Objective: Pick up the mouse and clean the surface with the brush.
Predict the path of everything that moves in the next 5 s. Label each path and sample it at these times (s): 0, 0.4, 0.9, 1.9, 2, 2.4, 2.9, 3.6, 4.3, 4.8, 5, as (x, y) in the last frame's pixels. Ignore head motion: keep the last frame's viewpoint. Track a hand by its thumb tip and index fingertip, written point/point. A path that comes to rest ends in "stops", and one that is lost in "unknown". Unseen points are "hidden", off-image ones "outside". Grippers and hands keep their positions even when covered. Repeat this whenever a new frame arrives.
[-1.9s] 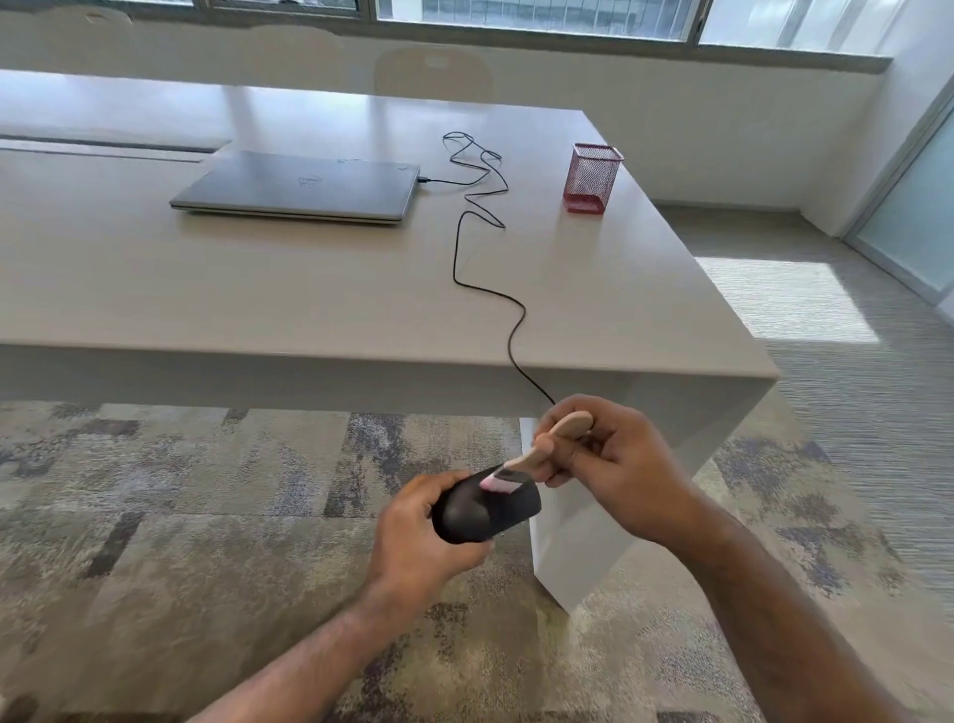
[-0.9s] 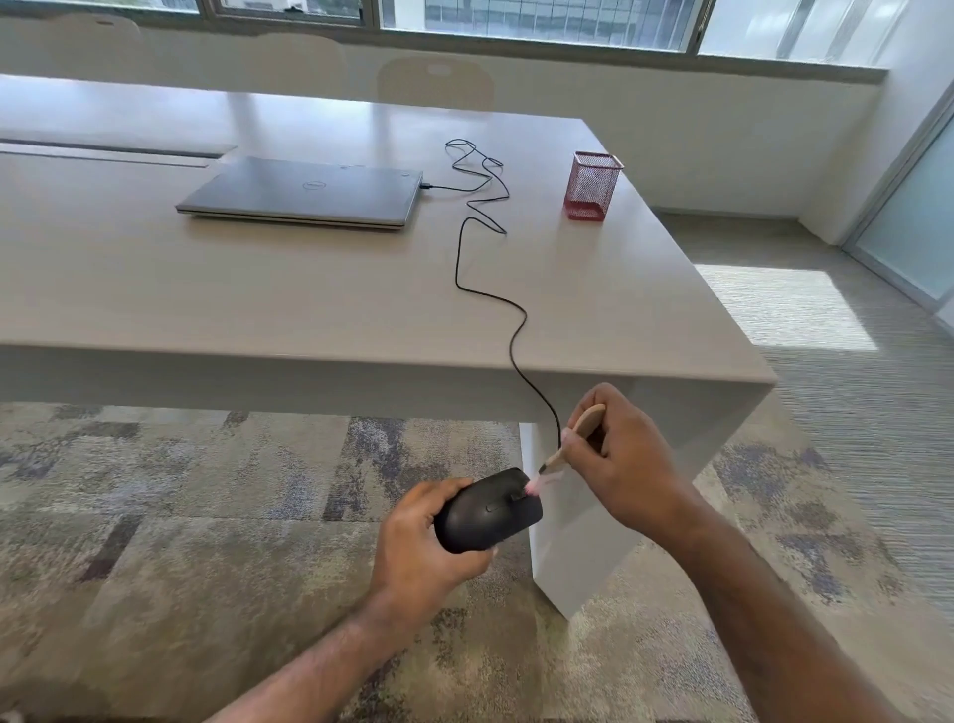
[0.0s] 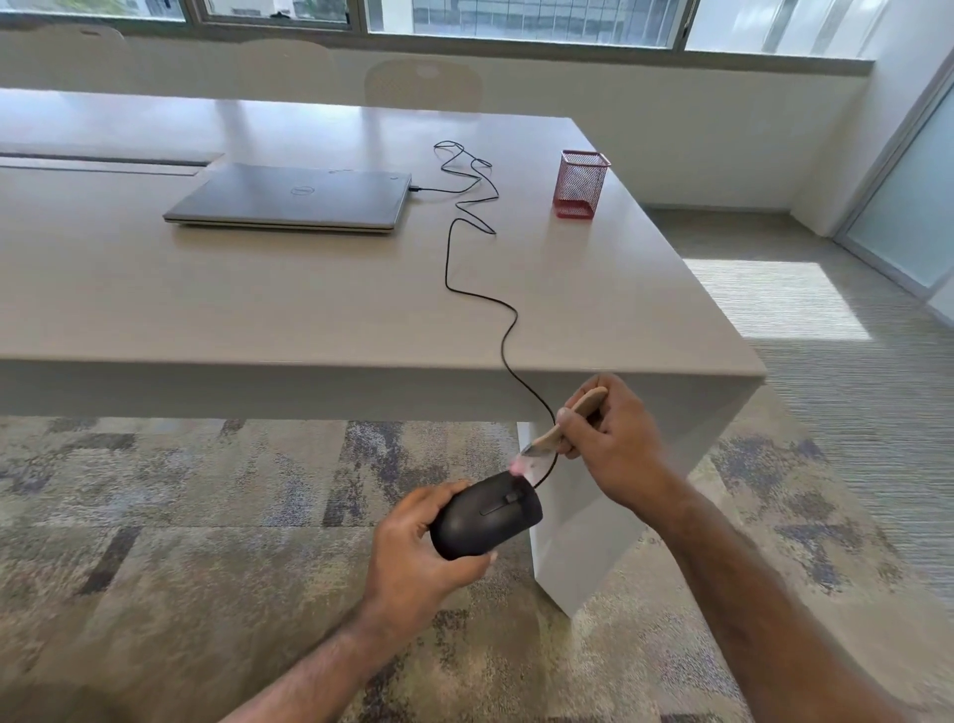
black wired computer mouse: (486, 516) (487, 514) (493, 524) (482, 514) (482, 512) (487, 514) (493, 516) (485, 502) (476, 488) (490, 514) (487, 510)
wooden brush with pink bristles: (558, 432) (549, 438) (525, 449) (552, 443) (532, 459) (564, 446) (573, 460) (577, 438) (523, 463) (538, 455) (563, 449)
left hand: (497, 563)/(477, 484) (495, 561)/(477, 485) (496, 569)/(484, 490) (495, 562)/(475, 486) (497, 559)/(476, 483) (502, 562)/(476, 489) (509, 567)/(485, 493) (503, 551)/(475, 479) (509, 531)/(458, 474) (477, 493)/(482, 482) (470, 491)/(480, 481)
right hand: (556, 411)/(565, 411) (555, 407)/(566, 408) (526, 406)/(532, 408) (560, 397)/(567, 409) (538, 414)/(546, 424) (560, 426)/(574, 428) (565, 454)/(588, 453) (575, 419)/(573, 418) (534, 466)/(525, 450) (559, 459)/(549, 445) (588, 455)/(579, 444)

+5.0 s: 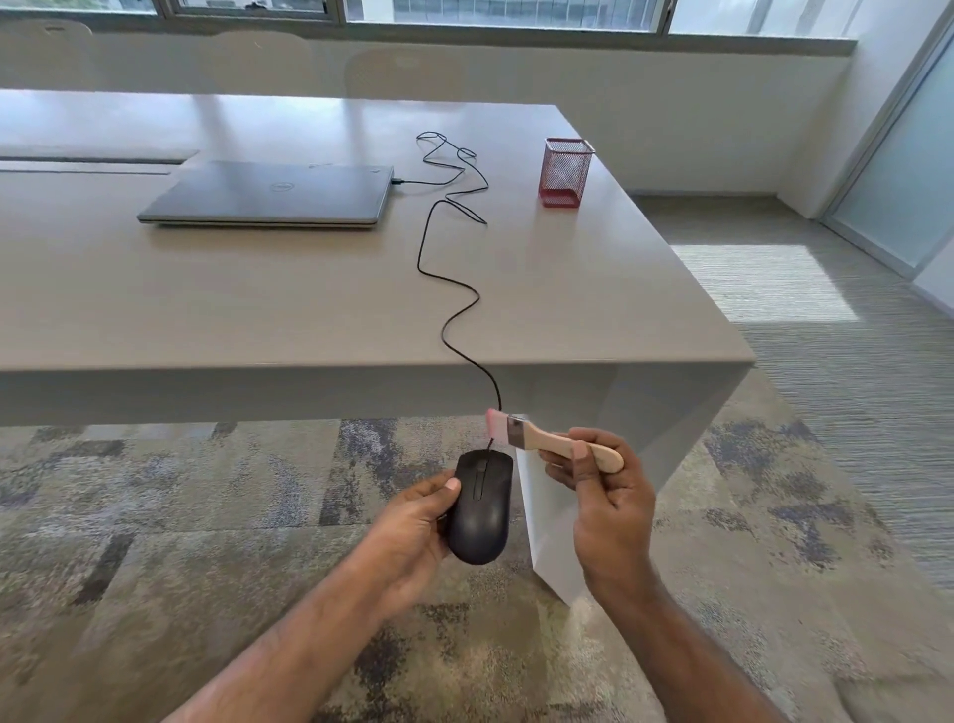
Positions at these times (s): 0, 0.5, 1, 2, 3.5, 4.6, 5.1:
black wired computer mouse: (479, 507) (468, 487) (468, 486) (476, 482) (474, 488) (480, 439) (493, 346)
wooden brush with pink bristles: (553, 443) (557, 485) (568, 472) (524, 530) (552, 459) (565, 406) (541, 324)
left hand: (461, 488)/(471, 477) (445, 473)/(453, 467) (447, 477)/(451, 467) (459, 468)/(449, 456) (454, 477)/(455, 461) (454, 420)/(452, 402) (466, 332)/(467, 321)
right hand: (578, 448)/(568, 437) (589, 486)/(574, 472) (589, 471)/(576, 463) (514, 526)/(508, 531) (561, 458)/(550, 444) (576, 435)/(570, 393) (539, 351)/(539, 307)

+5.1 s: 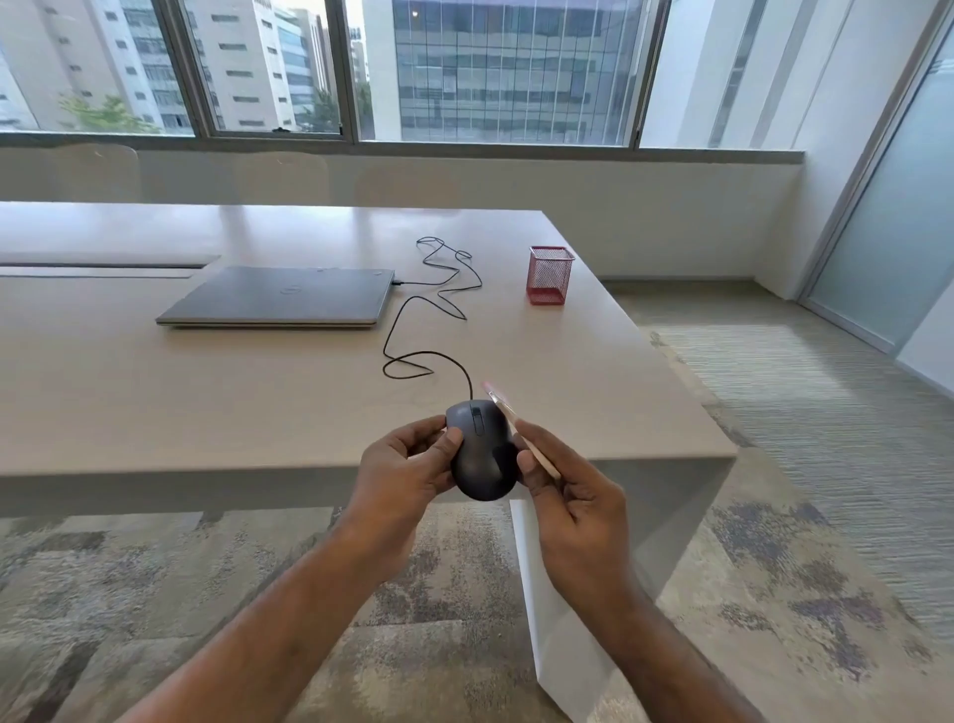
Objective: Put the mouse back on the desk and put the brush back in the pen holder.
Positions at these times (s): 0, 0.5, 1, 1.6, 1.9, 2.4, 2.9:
black wired computer mouse: (481, 449) (489, 390) (484, 374) stops
wooden brush with pink bristles: (523, 434) (521, 373) (508, 357) (505, 363) (519, 339) (541, 295) (564, 236)
left hand: (455, 435)/(457, 424) (494, 415)/(473, 378) (487, 398)/(464, 365) (489, 389)/(463, 361) (456, 378)/(430, 339) (439, 354)/(407, 313) (452, 352)/(422, 321)
right hand: (523, 458)/(521, 419) (524, 387)/(513, 360) (508, 364)/(499, 340) (499, 367)/(490, 345) (512, 343)/(504, 321) (546, 300)/(540, 287) (572, 236)/(567, 231)

